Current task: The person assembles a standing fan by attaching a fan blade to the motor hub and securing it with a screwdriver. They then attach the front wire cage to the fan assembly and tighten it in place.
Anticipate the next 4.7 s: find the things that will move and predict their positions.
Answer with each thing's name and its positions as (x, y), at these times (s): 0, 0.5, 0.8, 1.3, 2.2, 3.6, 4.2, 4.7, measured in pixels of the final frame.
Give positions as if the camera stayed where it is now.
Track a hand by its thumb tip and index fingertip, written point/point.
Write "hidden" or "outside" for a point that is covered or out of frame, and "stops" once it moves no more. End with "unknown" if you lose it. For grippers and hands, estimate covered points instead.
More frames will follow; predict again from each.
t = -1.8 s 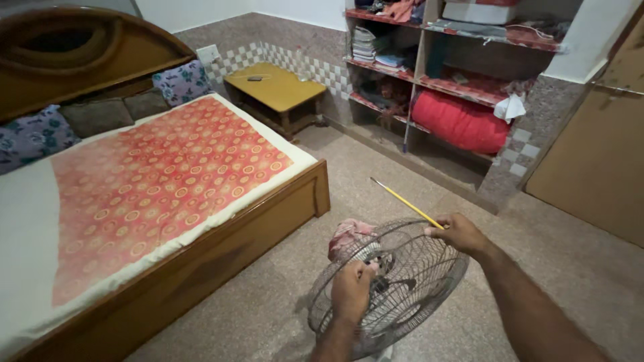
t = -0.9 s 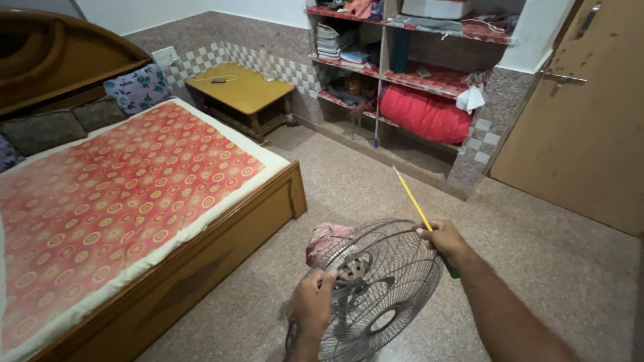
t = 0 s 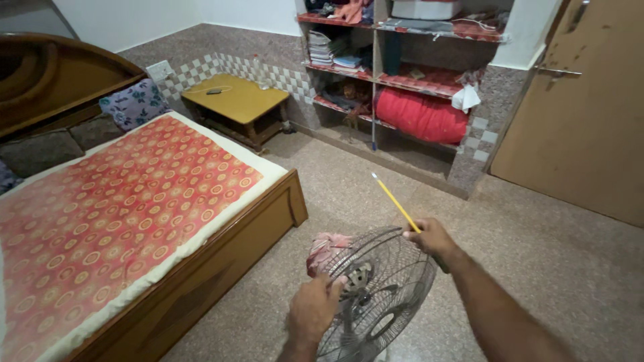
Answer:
yellow screwdriver with green handle: (411, 222) (402, 213) (399, 213) (395, 213) (394, 217) (400, 220) (392, 225) (390, 225)
left hand: (342, 280)/(330, 290) (340, 272)/(331, 279) (339, 271)/(329, 277) (335, 273)/(329, 274) (334, 276)/(329, 279) (338, 282)/(336, 287) (336, 283)/(334, 288) (333, 285)/(331, 289)

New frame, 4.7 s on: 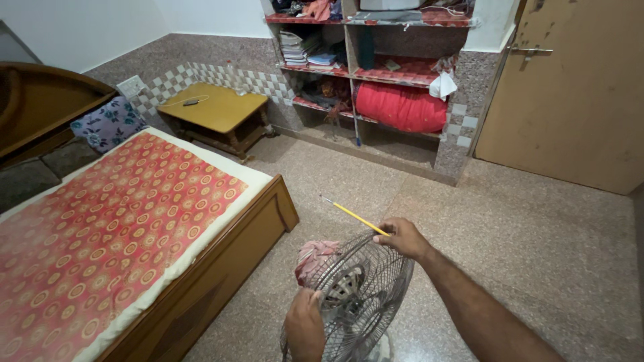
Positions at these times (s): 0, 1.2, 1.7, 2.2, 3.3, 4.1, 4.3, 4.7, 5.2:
yellow screwdriver with green handle: (369, 224) (366, 228) (364, 226) (363, 227) (426, 268) (426, 269) (425, 268) (419, 265) (419, 263)
left hand: (316, 294)/(315, 298) (313, 292)/(311, 297) (314, 289)/(306, 293) (346, 267)/(338, 253) (348, 255)/(342, 257) (347, 262)/(342, 260) (345, 262)/(342, 260) (343, 263)/(340, 261) (350, 262)/(344, 257)
right hand: (376, 242)/(376, 235) (371, 242)/(375, 235) (371, 241)/(378, 232) (370, 241)/(376, 234) (412, 259)/(411, 276) (410, 254)/(412, 267) stops

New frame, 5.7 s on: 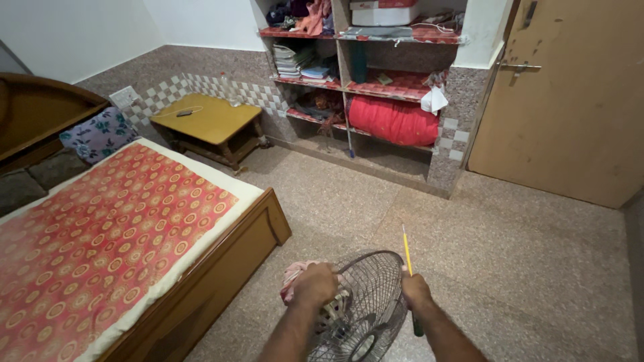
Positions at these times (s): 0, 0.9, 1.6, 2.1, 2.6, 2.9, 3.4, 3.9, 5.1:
left hand: (336, 281)/(331, 277) (331, 289)/(331, 280) (328, 291)/(329, 276) (331, 283)/(331, 279) (365, 305)/(331, 267) (362, 304)/(331, 266) (364, 307)/(334, 272) (363, 305)/(335, 270) (363, 299)/(339, 264)

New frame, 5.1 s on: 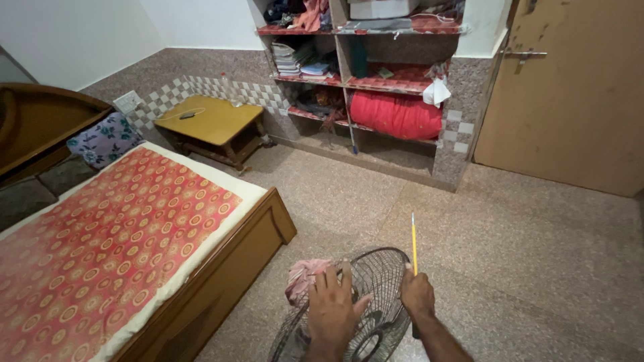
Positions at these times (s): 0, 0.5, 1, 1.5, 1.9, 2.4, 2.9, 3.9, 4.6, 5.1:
left hand: (371, 299)/(343, 264) (358, 321)/(329, 275) (362, 320)/(335, 277) (361, 321)/(334, 276) (363, 319)/(335, 276) (361, 318)/(334, 272) (361, 318)/(334, 274) (345, 269)/(341, 260) (347, 269)/(342, 260) (348, 266)/(345, 256)

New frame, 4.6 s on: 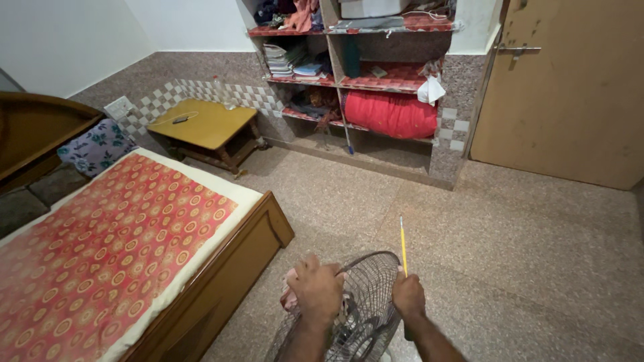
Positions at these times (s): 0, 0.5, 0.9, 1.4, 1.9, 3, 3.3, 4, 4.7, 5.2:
yellow screwdriver with green handle: (406, 275) (405, 274) (407, 278) (412, 278) (438, 294) (336, 228) (317, 243) (319, 247) (331, 249) (331, 245)
round wire front fan cage: (352, 321) (351, 320) (351, 320) (352, 319) (341, 324) (335, 323) (330, 327) (337, 330) (376, 331) (378, 313)
left hand: (343, 278)/(338, 268) (344, 274)/(340, 264) (338, 275)/(341, 270) (337, 278)/(341, 270) (336, 276)/(341, 270) (333, 276)/(338, 272) (328, 279)/(333, 275) (339, 273)/(345, 270) (359, 261)/(359, 262) (357, 256)/(355, 254)
right hand: (401, 269)/(410, 281) (400, 270)/(409, 282) (401, 268)/(411, 282) (402, 267)/(409, 280) (427, 289)/(427, 300) (341, 236)/(339, 231) (326, 247)/(321, 239) (328, 250)/(321, 243) (340, 251)/(333, 247) (340, 246)/(332, 243)

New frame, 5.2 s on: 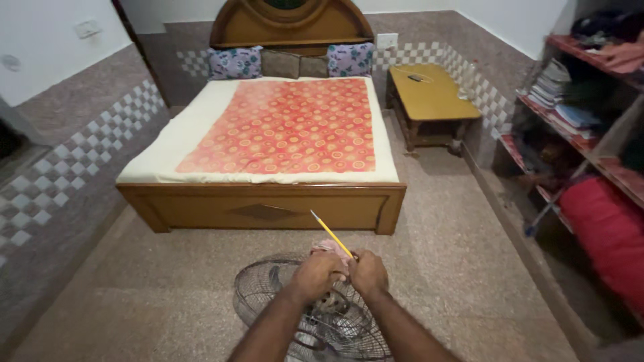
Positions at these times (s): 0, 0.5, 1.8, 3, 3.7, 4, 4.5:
yellow screwdriver with green handle: (347, 251) (361, 245) (363, 249) (364, 255) (361, 258) (360, 253) (374, 237)
round wire front fan cage: (310, 322) (334, 307) (337, 323) (366, 322) (369, 314) stops
left hand: (343, 277)/(344, 274) (358, 275)/(359, 272) (362, 275)/(330, 254) (367, 283)/(338, 260) (352, 288)/(330, 264) (350, 295)/(326, 270) (352, 287)/(328, 264)
right hand: (350, 259)/(352, 252) (364, 255)/(368, 254) (367, 258)/(368, 256) (375, 263)/(370, 263) (371, 262)/(363, 254) (370, 255)/(363, 254) (384, 233)/(378, 234)

